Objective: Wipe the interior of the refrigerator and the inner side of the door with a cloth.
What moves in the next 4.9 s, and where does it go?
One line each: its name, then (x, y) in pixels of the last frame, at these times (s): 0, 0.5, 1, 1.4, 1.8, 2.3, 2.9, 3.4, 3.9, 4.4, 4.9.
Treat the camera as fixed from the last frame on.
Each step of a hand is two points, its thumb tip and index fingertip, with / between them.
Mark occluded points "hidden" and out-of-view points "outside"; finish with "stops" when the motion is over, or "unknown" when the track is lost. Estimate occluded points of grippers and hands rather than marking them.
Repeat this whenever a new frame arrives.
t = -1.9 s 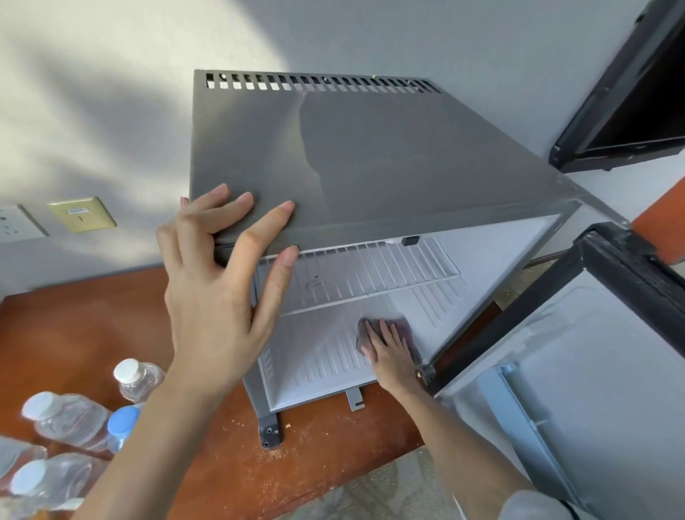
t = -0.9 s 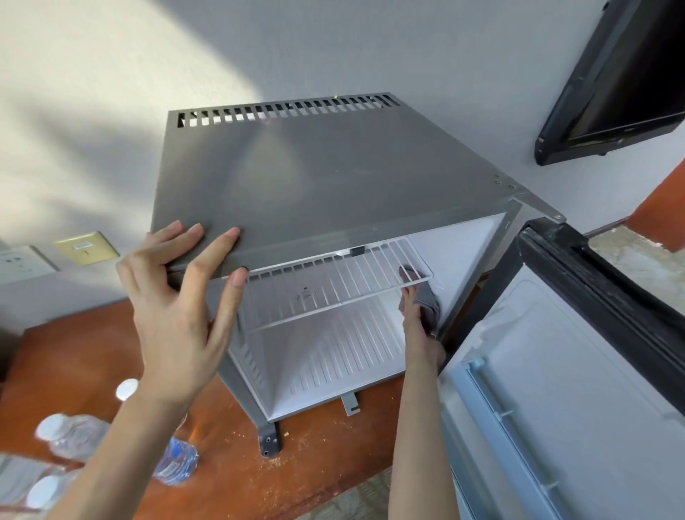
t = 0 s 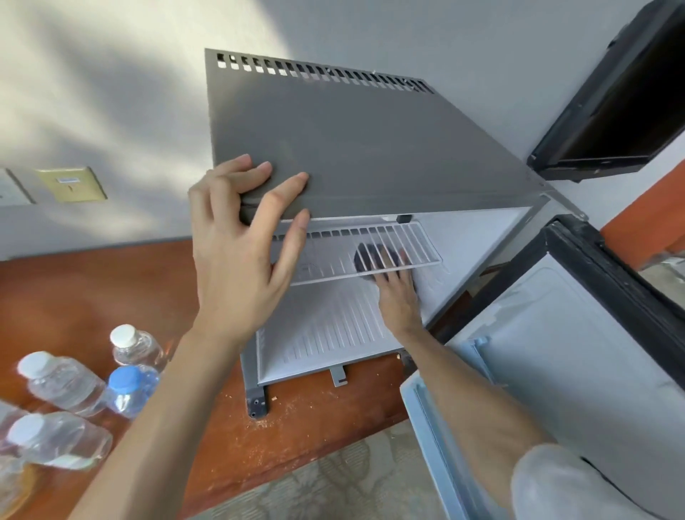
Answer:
gray cleaning cloth: (380, 261) (391, 308) (387, 297) (389, 290) (392, 293) (397, 297) (451, 273) (424, 250) (438, 256) (425, 247) (423, 245)
left hand: (290, 204)/(284, 177) (285, 205)/(284, 178) (283, 205)/(286, 179) (276, 205)/(281, 180) (281, 206)/(287, 178) (278, 206)/(283, 180) (282, 216)/(291, 179) stops
right hand: (387, 281)/(373, 255) (393, 323)/(386, 293) (382, 306)/(389, 266) (370, 302)/(387, 268) (387, 293)/(397, 267) (397, 316)/(401, 263) (446, 286)/(476, 232) (429, 245)/(449, 208) (450, 252)/(453, 206) (444, 250)/(442, 208) (441, 231)/(430, 212)

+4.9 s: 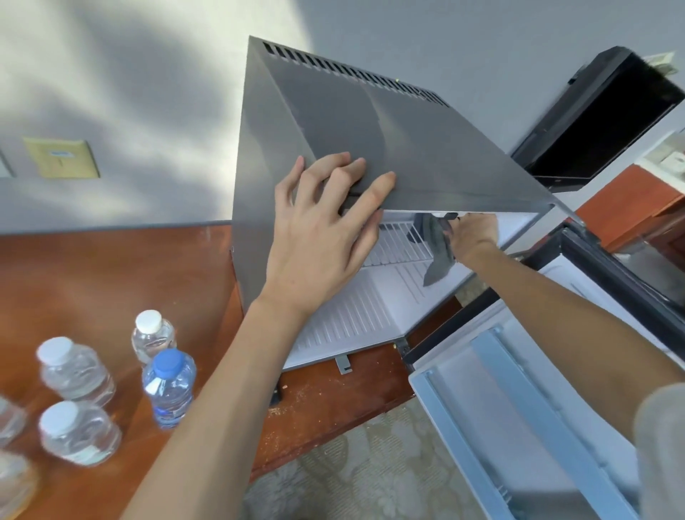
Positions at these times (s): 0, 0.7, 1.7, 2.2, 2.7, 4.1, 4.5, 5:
gray cleaning cloth: (435, 243) (483, 277) (612, 391) (589, 341) (572, 302) (604, 301) (599, 297) (607, 302)
mini refrigerator door: (546, 381) (546, 381) (600, 382) (591, 336) (585, 301) (639, 305) (645, 305) (645, 311)
right hand: (453, 231)/(442, 214) (529, 286)/(538, 241) (651, 415)/(654, 365) unknown

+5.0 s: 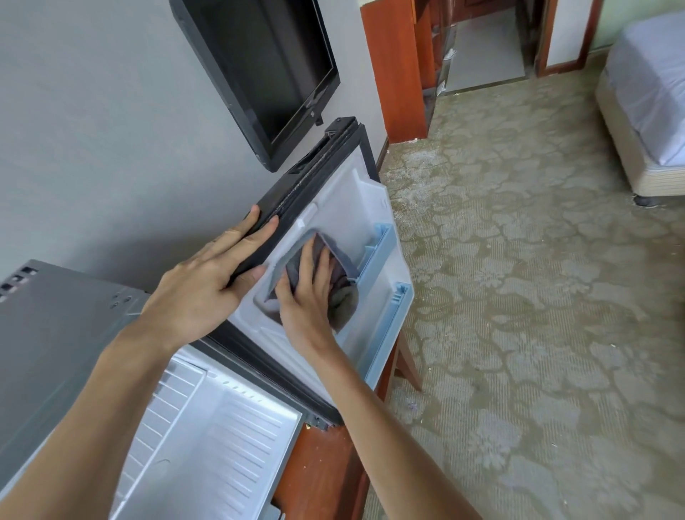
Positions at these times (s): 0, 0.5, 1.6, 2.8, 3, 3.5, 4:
gray cleaning cloth: (319, 279) (316, 283) (381, 361) (381, 340) (382, 355) (362, 357) (410, 379)
mini refrigerator door: (330, 273) (322, 272) (349, 274) (344, 273) (347, 271) (340, 278) (363, 326)
left hand: (265, 264)/(277, 211) (264, 263)/(277, 213) (265, 279)/(278, 225) (261, 275)/(278, 221) (266, 275)/(281, 223) (263, 279)/(279, 226) (285, 254)/(285, 199)
right hand: (282, 270)/(313, 232) (278, 285)/(305, 243) (336, 334)/(352, 311) (338, 332)/(350, 304) (336, 338)/(350, 307) (331, 370)/(348, 323) (404, 379)/(428, 330)

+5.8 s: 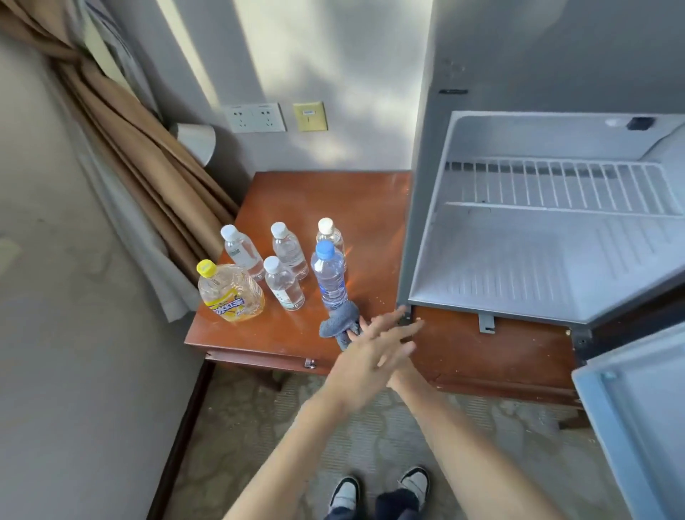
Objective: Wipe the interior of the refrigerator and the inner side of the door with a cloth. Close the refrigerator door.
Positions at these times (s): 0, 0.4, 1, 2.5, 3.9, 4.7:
mini refrigerator door: (642, 413) (642, 413) (642, 413) outside (575, 259) (564, 257)

